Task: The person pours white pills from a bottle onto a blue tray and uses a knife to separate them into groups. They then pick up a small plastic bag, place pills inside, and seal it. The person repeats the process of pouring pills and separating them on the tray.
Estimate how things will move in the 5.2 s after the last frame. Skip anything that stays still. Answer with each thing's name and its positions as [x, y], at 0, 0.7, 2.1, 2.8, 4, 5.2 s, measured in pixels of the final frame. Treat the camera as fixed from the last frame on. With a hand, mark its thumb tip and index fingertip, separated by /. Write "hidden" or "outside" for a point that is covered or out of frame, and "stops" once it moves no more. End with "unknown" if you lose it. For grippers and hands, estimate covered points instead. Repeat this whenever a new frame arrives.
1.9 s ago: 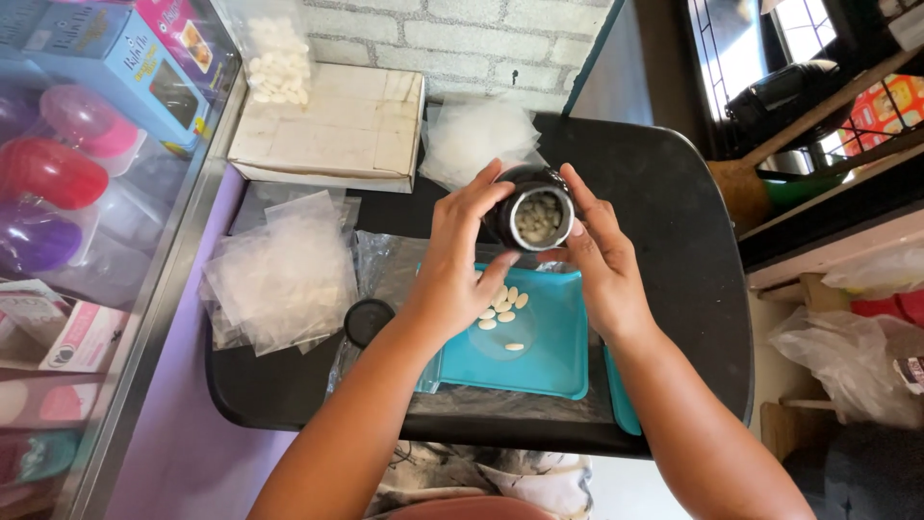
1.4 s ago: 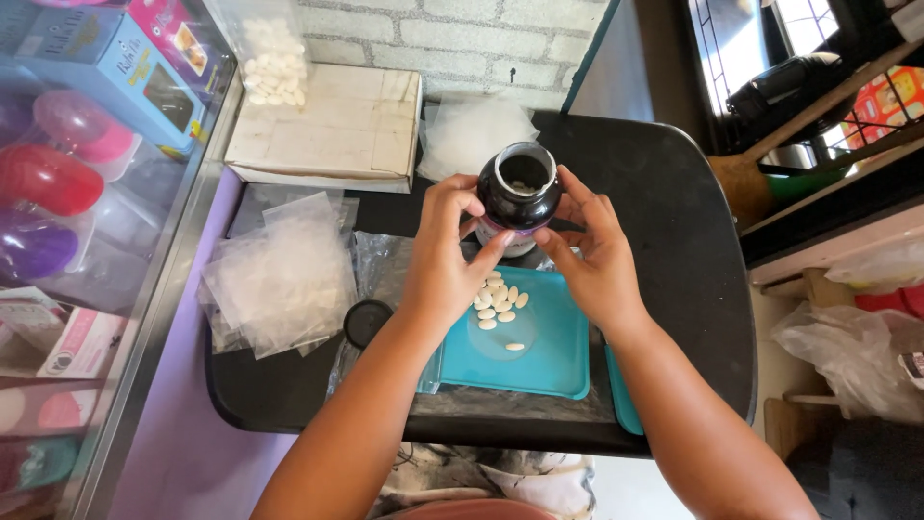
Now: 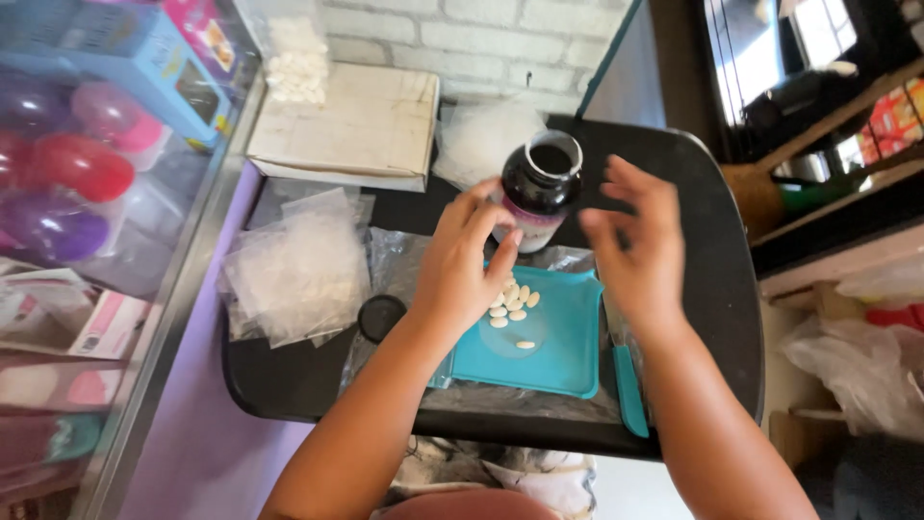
dark collagen pill bottle: [536, 195] [508, 201] [512, 181] [526, 192] [528, 193] [536, 195]
black bottle cap: [381, 318] [366, 323] [540, 160] [536, 175] [539, 176] [552, 155]
knife with teal handle: [622, 354] [622, 354] [622, 354] [622, 354] [622, 354] [619, 334]
left hand: [516, 233]/[505, 221] [373, 358]/[329, 299] [536, 215]/[477, 115] [558, 213]/[500, 116] [560, 217]/[500, 121] [597, 377]/[609, 344]
right hand: [589, 216]/[615, 163] [371, 362]/[358, 303] [533, 191]/[561, 155] [549, 200]/[505, 156] [552, 204]/[526, 155] [613, 370]/[627, 345]

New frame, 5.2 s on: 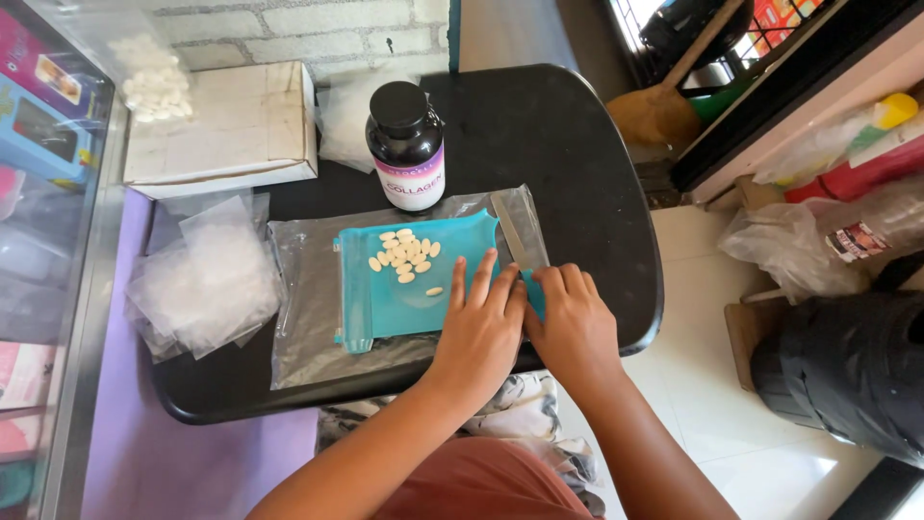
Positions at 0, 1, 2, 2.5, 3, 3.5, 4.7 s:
knife with teal handle: [524, 269] [471, 263] [462, 264] [482, 265] [476, 274] [455, 293] [431, 336]
blue pill counting tray: [419, 277] [426, 278] [419, 272] [442, 272] stops
left hand: [516, 316]/[519, 281] [428, 312]/[430, 268] [374, 324]/[365, 267] [398, 315]/[394, 269] [408, 323]/[398, 269] [400, 303]/[367, 253] [331, 304]/[315, 266]
right hand: [531, 305]/[536, 278] [474, 287]/[489, 269] [464, 292]/[475, 274] [484, 293]/[496, 276] [479, 299]/[492, 283] [471, 338]/[457, 319] [442, 363]/[423, 357]

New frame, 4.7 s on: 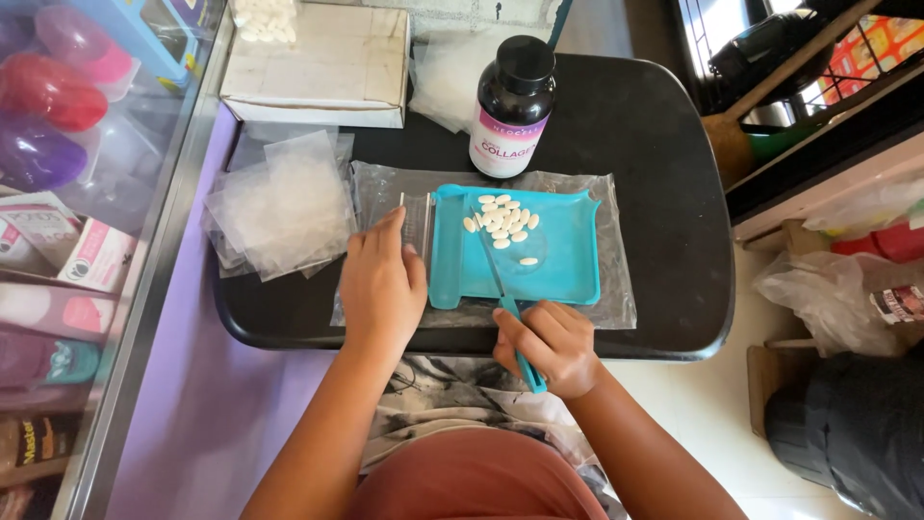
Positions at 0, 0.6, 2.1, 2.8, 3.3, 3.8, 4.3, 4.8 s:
knife with teal handle: [504, 296] [502, 304] [511, 291] [495, 279] [495, 291] [526, 319] [498, 314] [509, 320]
left hand: [405, 249]/[399, 209] [428, 199]/[447, 159] [437, 204]/[447, 165] [423, 196]/[441, 166] [425, 198]/[444, 171] [455, 225]/[472, 195] [446, 214]/[460, 170] [452, 219]/[465, 177]
right hand: [510, 323]/[500, 311] [507, 330]/[495, 317] [515, 313]/[506, 300] [499, 302]/[491, 286] [499, 312]/[489, 298] [528, 339]/[523, 329] [500, 337]/[494, 323] [508, 345]/[504, 334]

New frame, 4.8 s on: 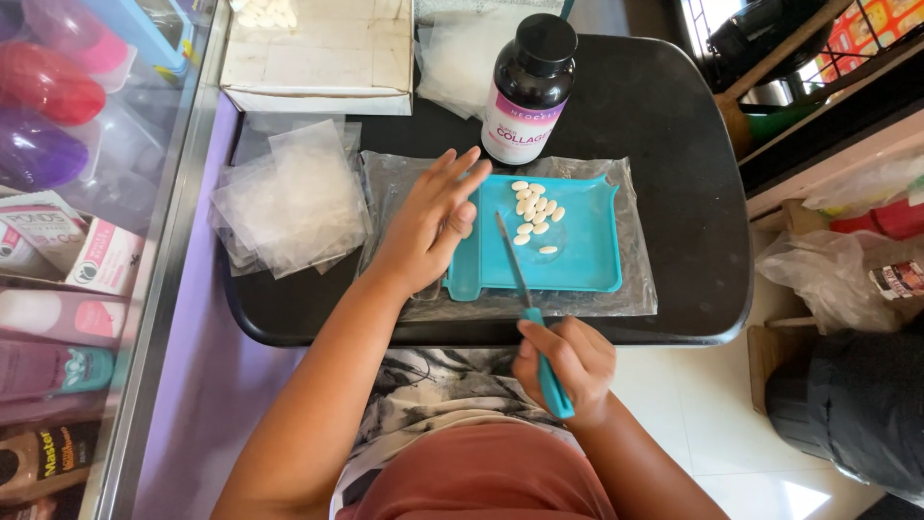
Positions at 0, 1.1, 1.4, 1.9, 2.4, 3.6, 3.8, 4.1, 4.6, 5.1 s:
knife with teal handle: [530, 308] [521, 325] [518, 324] [580, 337] [556, 342] [555, 334] [553, 327] [533, 314] [506, 307] [538, 286]
white oval pill: [547, 250] [547, 250] [547, 250] [547, 250] [523, 245] [458, 257] stops
left hand: [469, 203]/[481, 159] [446, 216]/[491, 171] [449, 220]/[492, 172] [487, 227]/[491, 185] [492, 231]/[494, 188] [438, 219]/[479, 174] [439, 219]/[480, 174] [454, 200]/[469, 165] [450, 203]/[459, 153] [453, 204]/[465, 156]
right hand: [528, 333]/[526, 322] [524, 347]/[521, 337] [521, 346]/[518, 336] [579, 361]/[582, 351] [545, 367]/[562, 355] [548, 354]/[558, 348] [544, 348]/[556, 341] [527, 344]/[539, 328] [508, 336]/[508, 323] [535, 309]/[539, 295]

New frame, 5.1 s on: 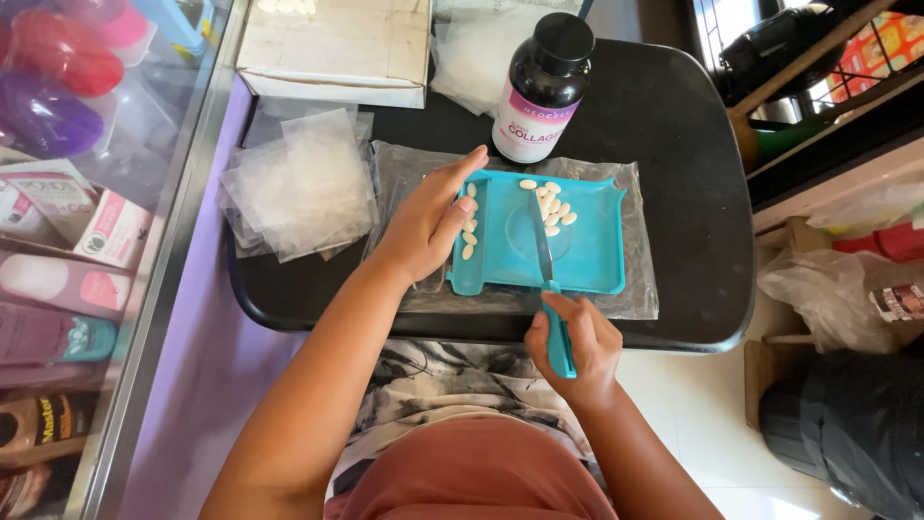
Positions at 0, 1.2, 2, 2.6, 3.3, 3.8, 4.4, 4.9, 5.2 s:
knife with teal handle: [549, 285] [519, 277] [561, 271] [525, 269] [510, 275] [556, 286] [524, 284] [502, 286] [504, 282]
left hand: [468, 199]/[482, 152] [448, 203]/[481, 170] [457, 208]/[491, 170] [449, 196]/[473, 159] [450, 201]/[472, 146] [446, 189]/[461, 180] [438, 187]/[454, 175] [436, 185]/[448, 173] [444, 178]/[450, 166]
right hand: [544, 308]/[550, 293] [514, 305]/[516, 286] [552, 294]/[562, 281] [520, 298]/[522, 282] [508, 305]/[502, 286] [547, 314]/[553, 299] [523, 312]/[523, 295] [500, 317]/[498, 300] [503, 316]/[508, 299]

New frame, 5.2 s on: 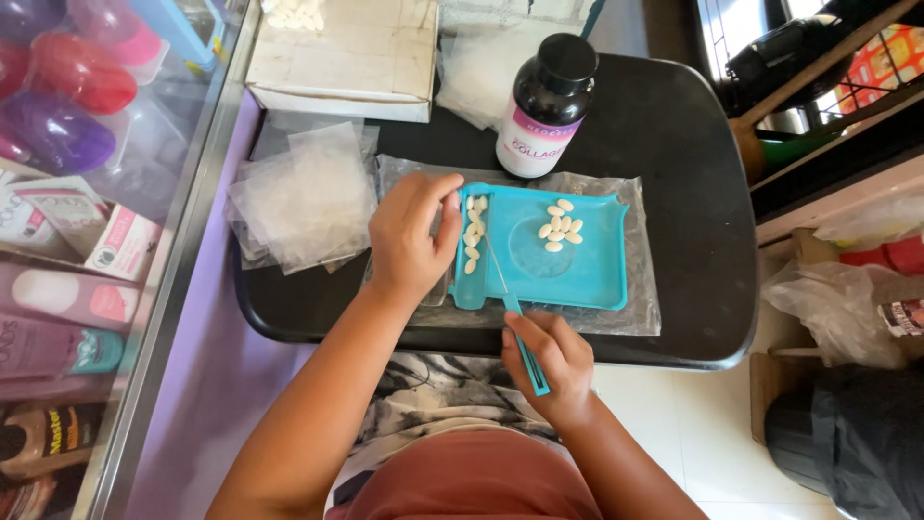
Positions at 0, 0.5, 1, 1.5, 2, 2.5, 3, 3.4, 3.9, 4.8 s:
knife with teal handle: [508, 296] [641, 274] [631, 281] [630, 295] [627, 276] [627, 276] [627, 276] [627, 276] [627, 276] hidden
left hand: [450, 194]/[456, 182] [616, 296]/[642, 267] [624, 310]/[639, 278] [627, 306]/[637, 278] [589, 301]/[603, 268] [400, 284]/[406, 251] [393, 294]/[398, 250] [429, 303]/[444, 254] [447, 310]/[467, 258] [470, 280]/[447, 225]
right hand: [507, 330]/[513, 314] [640, 334]/[644, 306] [631, 321]/[643, 295] [622, 316]/[643, 288] [607, 307]/[626, 271] [437, 314]/[424, 281] [416, 309]/[401, 286] [461, 306]/[460, 289] [475, 312]/[480, 296] [594, 278]/[614, 253]

